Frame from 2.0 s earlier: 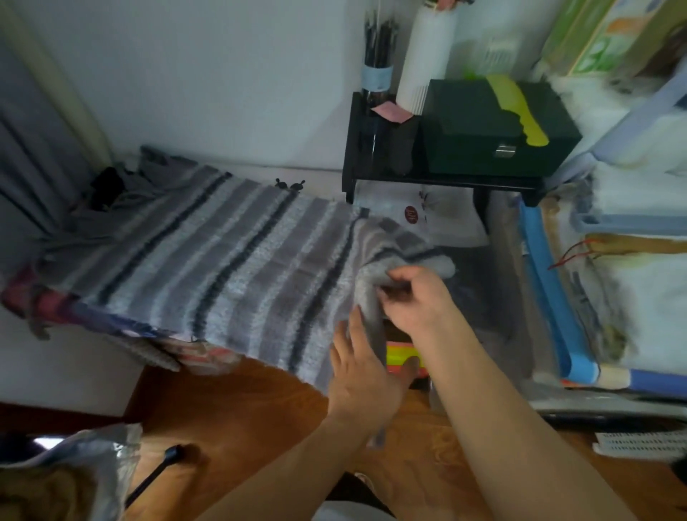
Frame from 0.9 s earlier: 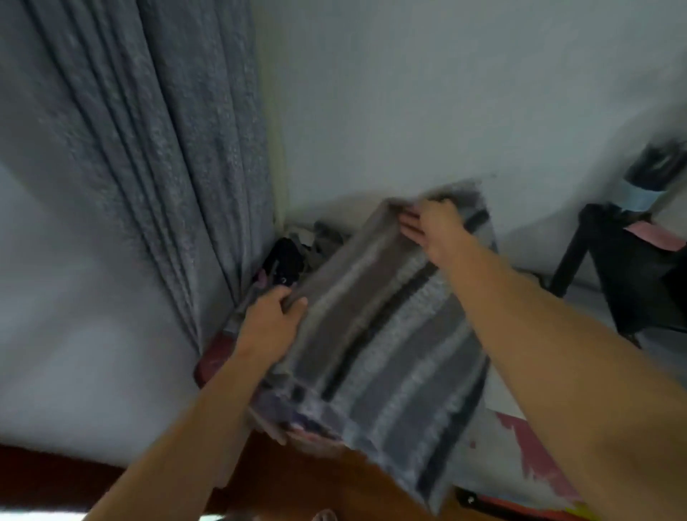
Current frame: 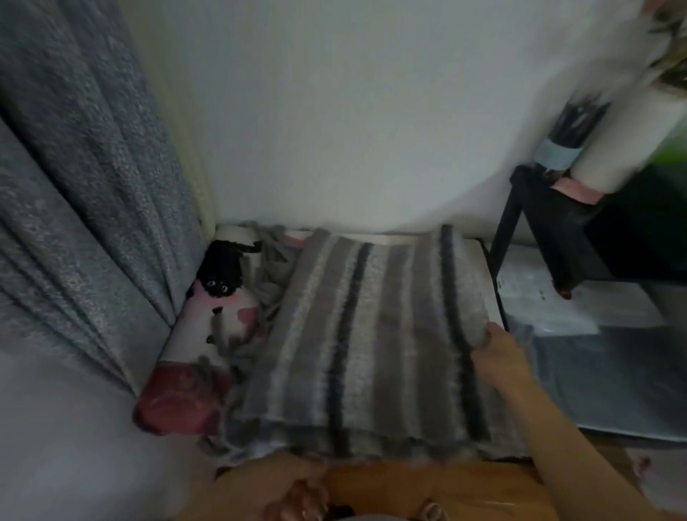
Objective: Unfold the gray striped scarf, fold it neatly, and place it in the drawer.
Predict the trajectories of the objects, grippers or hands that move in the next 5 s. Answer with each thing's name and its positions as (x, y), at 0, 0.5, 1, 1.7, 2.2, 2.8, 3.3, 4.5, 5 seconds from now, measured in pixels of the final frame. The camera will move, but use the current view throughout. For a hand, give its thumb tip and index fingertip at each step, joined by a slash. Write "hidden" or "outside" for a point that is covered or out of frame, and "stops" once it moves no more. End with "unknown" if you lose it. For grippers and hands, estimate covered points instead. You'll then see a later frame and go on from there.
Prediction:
gray striped scarf: (376, 344) (408, 358) (396, 360) (353, 339) (353, 339) (349, 342) stops
left hand: (326, 460)/(324, 481) (363, 279)/(355, 270) (360, 287)/(354, 280) (245, 357)/(235, 363) (254, 383)/(251, 390) (238, 375)/(243, 380) (238, 412)/(244, 450) (323, 472)/(317, 472) outside
right hand: (477, 352)/(478, 334) (472, 429)/(465, 425) (484, 395)/(491, 402) (435, 405)/(462, 408) (457, 409)/(464, 425) (449, 409)/(450, 410) (463, 390)/(462, 385) outside/(410, 501) outside

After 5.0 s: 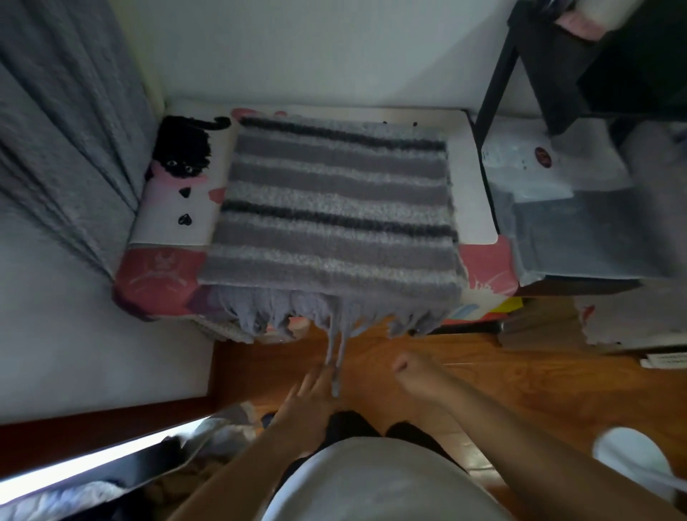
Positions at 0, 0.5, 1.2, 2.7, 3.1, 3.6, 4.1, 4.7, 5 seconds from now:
gray striped scarf: (338, 215) (338, 214) (336, 215) (340, 218) (344, 211) (345, 222) (343, 218) (362, 212) (352, 220)
left hand: (327, 423)/(350, 403) (328, 319)/(313, 318) (282, 281)/(284, 268) (233, 273)/(220, 285) (242, 267)/(241, 270) (217, 343)/(217, 355) (237, 258)/(224, 272) (231, 251)/(231, 258) (248, 278)/(237, 276)
right hand: (398, 370)/(391, 372) (325, 318)/(327, 312) (363, 282)/(359, 287) (456, 276)/(452, 287) (447, 247)/(452, 249) (467, 271)/(479, 276) (443, 280)/(444, 289) (483, 245)/(483, 244) (474, 270)/(473, 269)

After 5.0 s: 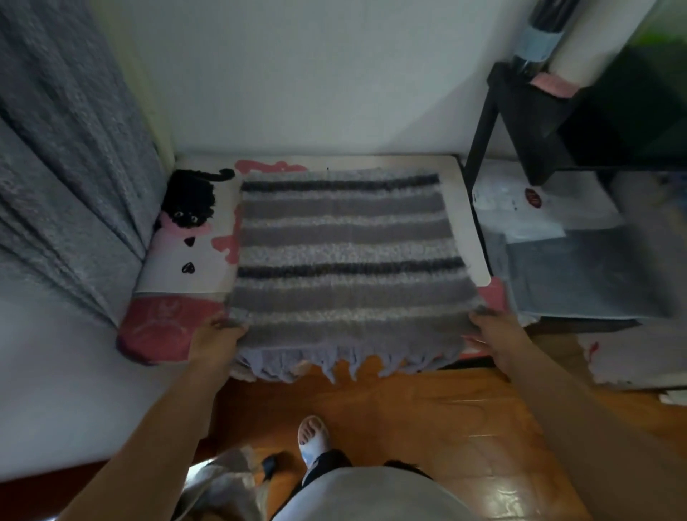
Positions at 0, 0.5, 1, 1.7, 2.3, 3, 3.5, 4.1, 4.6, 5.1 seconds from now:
gray striped scarf: (346, 266) (346, 264) (354, 269) (341, 236) (337, 244) (337, 242) (333, 244) (333, 245) (334, 249) (338, 248)
left hand: (246, 325)/(235, 322) (277, 291)/(258, 255) (323, 259)/(310, 237) (267, 156)/(253, 127) (258, 259)/(234, 240) (230, 332)/(235, 360) (256, 346)/(237, 341) (250, 326)/(250, 319) (239, 335)/(257, 314) (260, 274)/(226, 268)
right hand: (468, 314)/(467, 312) (458, 300)/(469, 276) (380, 190)/(389, 174) (391, 160)/(399, 137) (417, 244)/(430, 223) (435, 276)/(442, 281) (413, 315)/(426, 322) (444, 306)/(464, 303) (450, 312)/(459, 309) (369, 265)/(375, 241)

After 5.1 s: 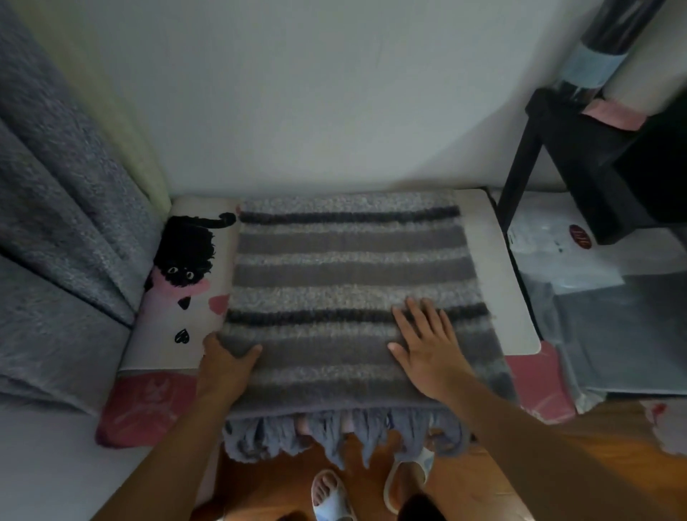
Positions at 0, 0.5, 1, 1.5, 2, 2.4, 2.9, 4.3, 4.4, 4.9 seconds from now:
gray striped scarf: (354, 314) (343, 339) (361, 335) (346, 337) (341, 339) stops
left hand: (263, 348)/(224, 339) (242, 422)/(250, 419) (249, 338)/(269, 369) (234, 303)/(234, 312) (242, 377)/(246, 379) (250, 409)/(242, 399) (247, 400)/(231, 403) (207, 332)/(226, 300) (207, 359)/(230, 322) (222, 348)/(225, 337)
right hand: (393, 340)/(398, 303) (361, 378)/(357, 338) (261, 408)/(289, 363) (271, 471)/(249, 450) (315, 424)/(320, 364) (330, 400)/(331, 367) (333, 245)/(320, 206) (464, 297)/(461, 281) (469, 332)/(456, 305) (466, 326)/(460, 313)

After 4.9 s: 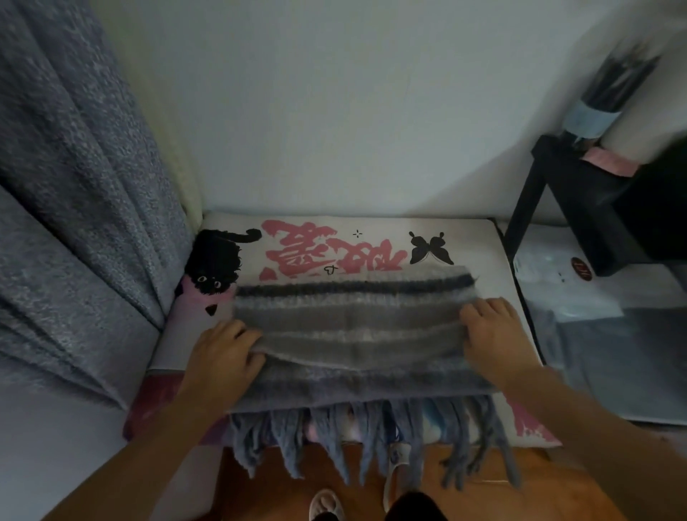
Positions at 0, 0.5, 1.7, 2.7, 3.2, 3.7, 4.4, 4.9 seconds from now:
gray striped scarf: (360, 347) (360, 303) (364, 350) (365, 352) (370, 347) (371, 350) (370, 351) (355, 356)
left hand: (253, 351)/(254, 341) (257, 217)/(246, 222) (225, 359)/(240, 342) (349, 347)/(338, 319) (348, 331)/(333, 305) (254, 339)/(232, 318) (266, 360)/(255, 365) (249, 373)/(253, 371)
right hand: (475, 343)/(470, 331) (407, 259)/(399, 245) (488, 318)/(485, 318) (382, 316)/(384, 285) (403, 302)/(408, 274) (406, 311)/(413, 285) (337, 323)/(343, 296) (345, 368)/(348, 340)

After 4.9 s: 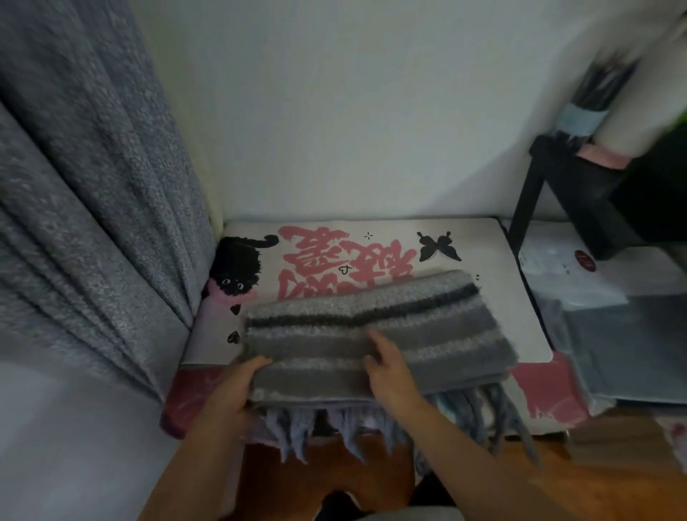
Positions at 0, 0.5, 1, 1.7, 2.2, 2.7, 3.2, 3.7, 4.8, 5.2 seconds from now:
gray striped scarf: (374, 344) (382, 348) (401, 351) (396, 347) (409, 343) (402, 343) (401, 341) (402, 359) outside outside
left hand: (277, 361)/(279, 360) (403, 339)/(376, 299) (490, 393)/(473, 355) (293, 402)/(285, 392) (424, 309)/(417, 279) (396, 337)/(385, 308) (394, 326)/(390, 318) (415, 330)/(412, 313) outside outside
right hand: (364, 356)/(365, 331) (427, 308)/(409, 317) (422, 332)/(430, 330) (441, 324)/(447, 337) (456, 326)/(463, 330) (423, 292)/(427, 277) (433, 331)/(444, 306) (435, 354)/(459, 313) outside outside

